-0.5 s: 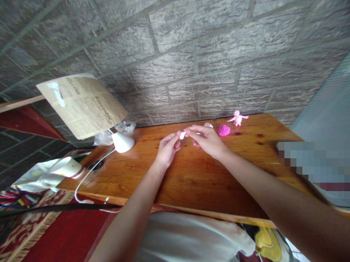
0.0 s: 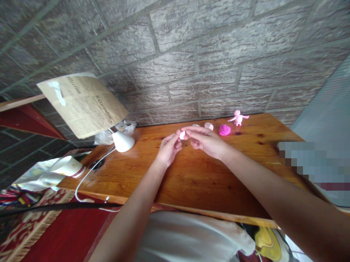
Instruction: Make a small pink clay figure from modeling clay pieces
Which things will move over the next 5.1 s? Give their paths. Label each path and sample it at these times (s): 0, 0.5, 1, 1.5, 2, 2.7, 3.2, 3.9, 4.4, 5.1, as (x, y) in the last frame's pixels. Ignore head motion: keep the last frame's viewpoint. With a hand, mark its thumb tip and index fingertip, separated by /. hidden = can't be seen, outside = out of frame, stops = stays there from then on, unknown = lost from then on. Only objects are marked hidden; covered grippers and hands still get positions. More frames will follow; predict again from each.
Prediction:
left hand: (182, 132)/(180, 139) (183, 132)/(182, 139) (184, 133)/(183, 138) (186, 135)/(185, 136) (185, 135)/(185, 137) (187, 137)/(186, 135) (186, 135)/(187, 133) (185, 135)/(186, 134) (184, 134)/(184, 136) (184, 135)/(185, 137)

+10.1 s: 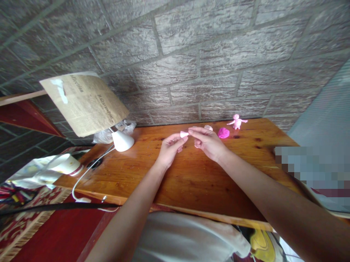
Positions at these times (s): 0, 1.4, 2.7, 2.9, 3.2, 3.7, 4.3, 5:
left hand: (189, 140)/(187, 136) (190, 140)/(187, 133) (188, 138)/(186, 132) (188, 138)/(187, 131) (180, 131)/(182, 133) (182, 133)/(180, 139) (184, 135)/(183, 138) (186, 136)/(184, 141)
right hand: (188, 132)/(189, 130) (189, 129)/(185, 127) (187, 132)/(183, 127) (186, 132)/(184, 126) (188, 130)/(186, 125) (182, 138)/(181, 133) (184, 138)/(183, 132) (184, 139)/(182, 136)

